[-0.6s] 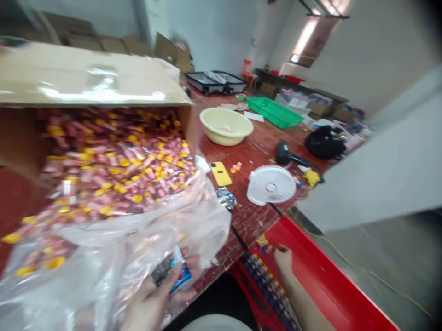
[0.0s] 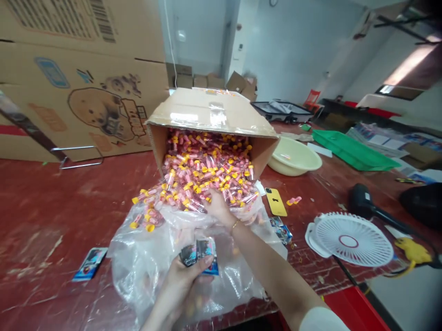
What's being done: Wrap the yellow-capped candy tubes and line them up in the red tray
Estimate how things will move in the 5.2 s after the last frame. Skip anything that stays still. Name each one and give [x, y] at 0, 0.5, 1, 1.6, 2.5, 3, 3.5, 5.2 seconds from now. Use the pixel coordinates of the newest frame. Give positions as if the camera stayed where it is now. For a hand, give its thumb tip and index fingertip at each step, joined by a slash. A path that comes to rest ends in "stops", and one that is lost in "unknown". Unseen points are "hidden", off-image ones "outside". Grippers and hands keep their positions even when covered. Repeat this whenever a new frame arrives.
stack of blue printed wrappers: [199, 255] [217, 252] [217, 254] [218, 252] [220, 253] [217, 246] [221, 250] [244, 263]
yellow-capped candy tube: hidden [240, 222] [244, 226] [239, 231] [244, 228] [230, 247] [237, 244] hidden
left hand: [213, 255]/[210, 251] [230, 251]/[228, 248] [234, 251]/[234, 255] [238, 253]/[230, 254] [241, 260]/[236, 259] [234, 242]/[236, 242] [242, 251]/[239, 243] [262, 266]/[250, 253]
right hand: [201, 196]/[204, 195] [245, 221]/[247, 212] [249, 228]/[250, 217] [243, 229]/[245, 226] [248, 231]/[250, 228] [235, 270]/[231, 236] [233, 275]/[238, 232] unknown

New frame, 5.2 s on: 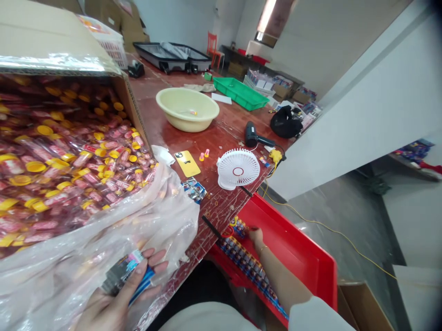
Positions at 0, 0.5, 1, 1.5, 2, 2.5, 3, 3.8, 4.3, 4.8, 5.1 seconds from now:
stack of blue printed wrappers: [130, 275] [124, 280] [103, 288] outside [64, 305] [51, 315] [43, 300] [55, 303] [123, 273] [120, 271] [96, 287]
yellow-capped candy tube: hidden hidden hidden hidden [67, 238] [51, 267] [97, 278] [105, 269] [250, 230] [245, 237] [242, 242]
blue printed wrapper: hidden hidden hidden hidden hidden hidden [93, 301] [107, 287] [247, 235] [243, 241] [241, 246]
left hand: [149, 263]/[149, 249] [142, 267]/[141, 249] [115, 272]/[127, 262] [23, 330]/[53, 303] [80, 288]/[101, 277] [87, 302]/[86, 310] [71, 275]/[101, 260] [88, 284]/[106, 265] [141, 256]/[144, 242] [136, 255]/[136, 240] [115, 270]/[121, 259]

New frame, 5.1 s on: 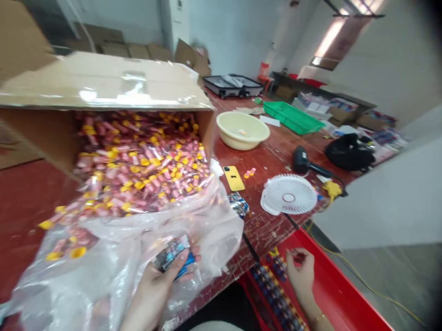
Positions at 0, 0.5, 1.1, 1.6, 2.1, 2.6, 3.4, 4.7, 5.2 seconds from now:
stack of blue printed wrappers: [175, 257] [140, 270] [146, 269] [146, 259] [150, 260] [149, 259] [201, 252] hidden [137, 285]
yellow-capped candy tube: hidden hidden [162, 231] [168, 259] [177, 252] [177, 251] [260, 244] [289, 271] hidden
blue printed wrapper: hidden hidden hidden [166, 275] [176, 269] [177, 267] [255, 255] [287, 274] hidden
left hand: [189, 249]/[188, 243] [153, 259]/[163, 258] [168, 265]/[163, 271] [163, 244]/[174, 240] [171, 252]/[178, 243] [173, 252]/[176, 245] [207, 236]/[211, 236] unknown
right hand: [286, 248]/[294, 249] [176, 188]/[175, 183] [157, 243]/[159, 236] [160, 313]/[159, 245] [172, 284]/[171, 244] [173, 284]/[170, 245] [261, 251]/[267, 242] [298, 266]/[302, 265] [158, 201]/[154, 197]

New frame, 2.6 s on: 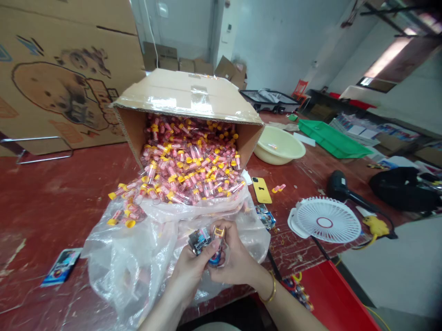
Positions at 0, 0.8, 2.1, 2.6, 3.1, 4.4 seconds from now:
stack of blue printed wrappers: [199, 240] [238, 249] hidden [190, 258] [169, 253] [183, 250]
yellow-capped candy tube: [218, 241] [295, 260] [313, 305] stops
blue printed wrapper: [216, 256] [288, 269] [308, 308] stops
left hand: [220, 240]/[219, 236] [245, 235]/[246, 237] unknown
right hand: [212, 269]/[215, 234] [296, 266]/[300, 259] [326, 301]/[330, 302] [202, 195]/[200, 190] [172, 191]/[174, 180] [197, 236]/[192, 224]

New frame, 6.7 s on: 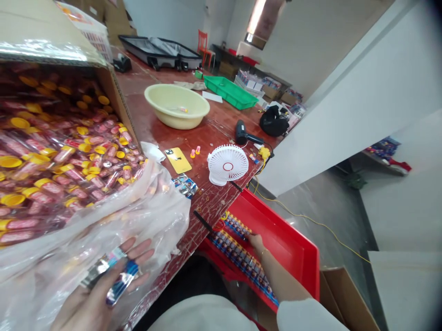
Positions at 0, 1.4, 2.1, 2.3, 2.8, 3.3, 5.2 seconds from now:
yellow-capped candy tube: hidden [1, 221] outside outside outside [19, 309] [251, 239]
blue printed wrapper: hidden hidden hidden hidden outside outside [249, 242]
right hand: [251, 226]/[253, 226] outside outside outside outside outside/[12, 295] [260, 226]/[261, 226]

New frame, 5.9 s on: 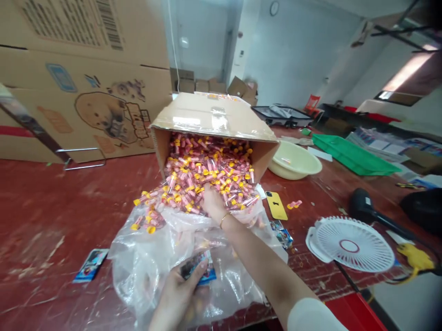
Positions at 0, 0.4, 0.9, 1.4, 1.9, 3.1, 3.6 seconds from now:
stack of blue printed wrappers: [198, 268] [198, 261] [207, 260] [205, 251] [210, 255] hidden [237, 272]
yellow-capped candy tube: hidden [210, 200] [222, 230] [223, 256] [228, 254] outside outside
blue printed wrapper: hidden hidden hidden [218, 271] [226, 270] outside outside
left hand: [210, 259]/[211, 265] [213, 257]/[211, 263] [224, 265]/[216, 262] [222, 244]/[224, 243] [230, 253]/[230, 247] unknown
right hand: [205, 201]/[204, 189] [215, 204]/[213, 189] [224, 240]/[222, 225] [215, 298]/[218, 244] [220, 281]/[224, 243] outside outside

